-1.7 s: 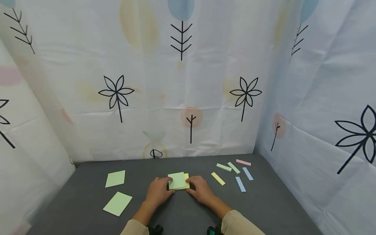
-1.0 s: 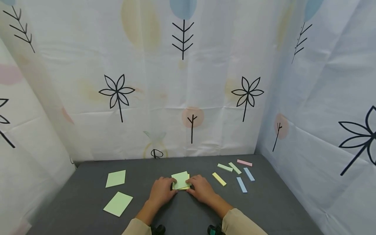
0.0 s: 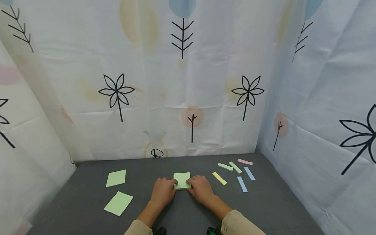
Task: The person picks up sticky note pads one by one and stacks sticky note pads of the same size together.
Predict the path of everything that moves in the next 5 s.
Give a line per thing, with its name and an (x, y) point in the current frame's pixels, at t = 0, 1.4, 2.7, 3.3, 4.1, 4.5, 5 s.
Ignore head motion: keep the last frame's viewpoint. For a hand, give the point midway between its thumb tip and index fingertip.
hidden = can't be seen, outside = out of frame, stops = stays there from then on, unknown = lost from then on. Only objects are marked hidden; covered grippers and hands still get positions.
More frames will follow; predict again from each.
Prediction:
light green square sticky note pad: (116, 178) (116, 178) (124, 178) (132, 180) (135, 180) (136, 181) (139, 182)
left hand: (174, 188) (147, 184) (130, 185) (135, 187) (135, 187) (134, 184) (139, 186)

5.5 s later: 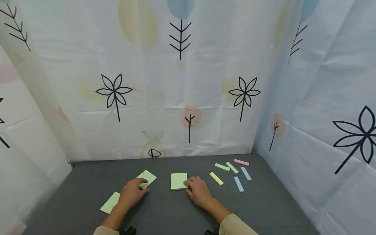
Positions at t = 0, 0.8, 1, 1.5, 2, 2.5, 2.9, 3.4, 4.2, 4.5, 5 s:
light green square sticky note pad: (146, 179) (147, 178) (147, 178) (146, 178) (146, 179) (145, 177) (147, 179) (147, 179) (150, 177) (153, 176) (165, 178)
left hand: (146, 187) (144, 186) (144, 183) (144, 183) (139, 183) (138, 181) (140, 183) (138, 185) (141, 177) (142, 177) (154, 177)

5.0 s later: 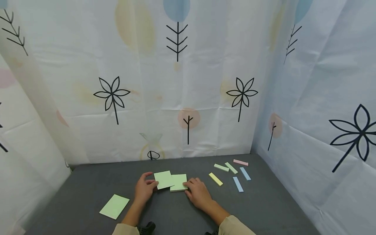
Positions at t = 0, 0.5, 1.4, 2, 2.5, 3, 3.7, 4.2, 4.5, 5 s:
light green square sticky note pad: (164, 180) (172, 181) (176, 182) stops
light green square sticky note pad: (115, 206) (115, 206) (115, 206) (115, 206) (115, 206) (115, 206) (115, 206) (121, 203) (119, 204) (125, 200)
left hand: (153, 179) (163, 180) (171, 188) (172, 187) (172, 189) (162, 191) (145, 198) (129, 203) (123, 205) (126, 201)

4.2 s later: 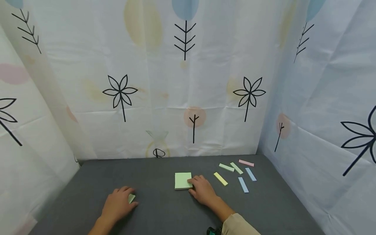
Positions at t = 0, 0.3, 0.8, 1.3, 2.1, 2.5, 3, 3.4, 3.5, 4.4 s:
light green square sticky note pad: (128, 199) (126, 200) (132, 196) (144, 188) (143, 188) (145, 187) (150, 184) (160, 180) (162, 179) (177, 180)
left hand: (135, 200) (129, 202) (132, 198) (144, 188) (138, 192) (138, 189) (144, 181) (151, 176) (153, 176) (172, 174)

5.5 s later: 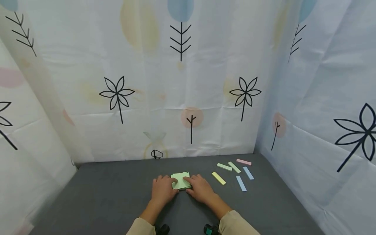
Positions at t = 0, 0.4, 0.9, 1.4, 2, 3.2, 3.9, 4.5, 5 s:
light green square sticky note pad: (180, 181) (181, 180) (182, 181) (181, 180) (181, 180) (180, 170) (180, 167) stops
left hand: (176, 188) (177, 187) (175, 187) (175, 187) (174, 187) (174, 177) (174, 176) (173, 178) (173, 179)
right hand: (184, 186) (184, 186) (184, 187) (184, 186) (185, 185) (185, 176) (184, 173) (191, 175) (212, 178)

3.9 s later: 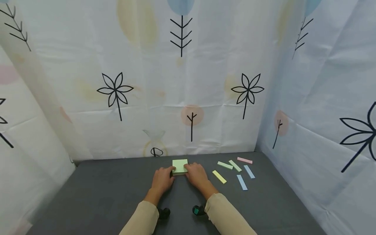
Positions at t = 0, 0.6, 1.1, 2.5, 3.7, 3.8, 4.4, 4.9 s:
narrow yellow sticky note pad: (219, 177) (219, 177) (217, 175) (206, 178) (198, 180) stops
right hand: (184, 172) (192, 174) (213, 177) (205, 184) (198, 187) stops

